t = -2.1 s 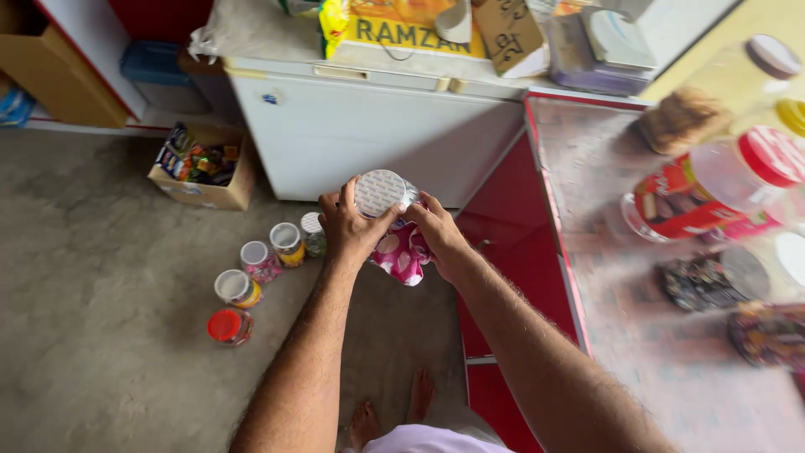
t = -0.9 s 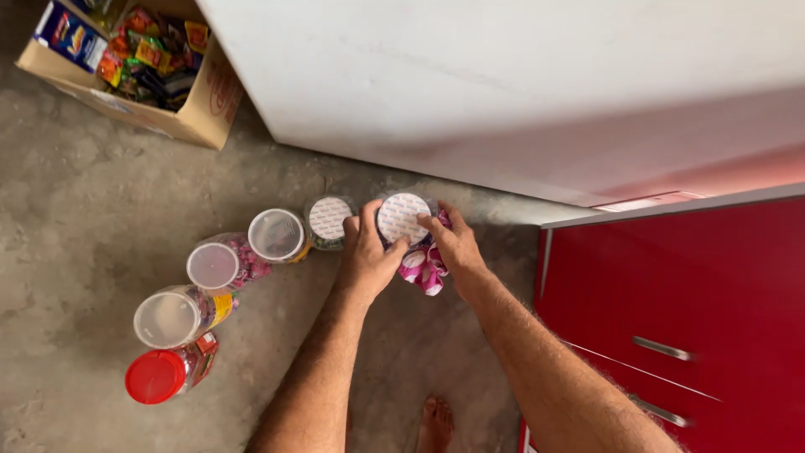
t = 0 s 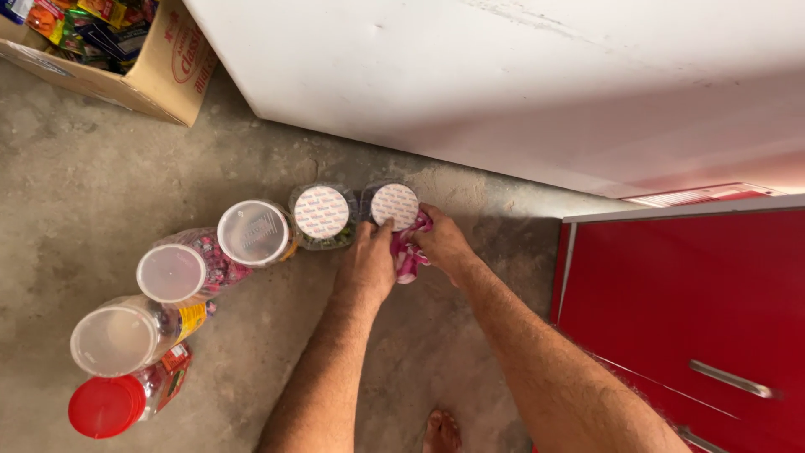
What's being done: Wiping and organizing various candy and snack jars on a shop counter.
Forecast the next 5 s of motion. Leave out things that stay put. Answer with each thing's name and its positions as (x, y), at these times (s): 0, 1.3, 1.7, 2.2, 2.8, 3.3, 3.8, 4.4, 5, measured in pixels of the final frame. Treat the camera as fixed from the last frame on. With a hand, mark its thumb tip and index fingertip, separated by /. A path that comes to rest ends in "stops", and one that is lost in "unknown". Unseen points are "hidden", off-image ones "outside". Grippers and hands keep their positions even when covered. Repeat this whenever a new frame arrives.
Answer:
clear candy jar with white printed seal: (392, 208) (378, 188) stops
pink and white patterned cloth: (409, 250) (390, 239) (386, 235) (393, 197) (391, 193) (393, 188) (392, 185) (388, 188) (388, 191)
left hand: (396, 257)/(388, 217) (365, 260)/(351, 211) (366, 263)/(351, 214) (359, 252)/(356, 201) (358, 253)/(349, 210) stops
right hand: (412, 237)/(422, 207) (387, 242)/(381, 204) (384, 243)/(379, 205) (377, 237)/(376, 203) (378, 237)/(376, 205) (384, 232)/(379, 203) (382, 227)/(380, 203) (389, 235)/(378, 204) (383, 234)/(378, 208)

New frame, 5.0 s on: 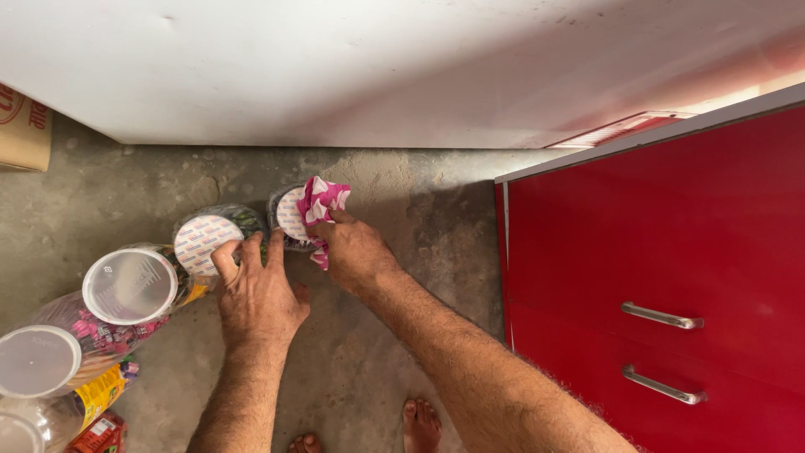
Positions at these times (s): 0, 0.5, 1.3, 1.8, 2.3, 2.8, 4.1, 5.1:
pink and white patterned cloth: (321, 209) (322, 215) (316, 223) (319, 218) (309, 221) (321, 194) (328, 189) (314, 201)
left hand: (296, 295)/(277, 236) (299, 292)/(282, 234) (311, 306)/(290, 242) (319, 312)/(295, 240) (312, 318)/(286, 245) (327, 291)/(315, 220) (321, 258)/(313, 215) (327, 283)/(302, 224)
right hand: (323, 261)/(314, 230) (338, 277)/(313, 234) (321, 279)/(306, 245) (322, 278)/(310, 241) (314, 281)/(302, 244) (341, 257)/(321, 211) (339, 253)/(326, 212) (338, 279)/(318, 224)

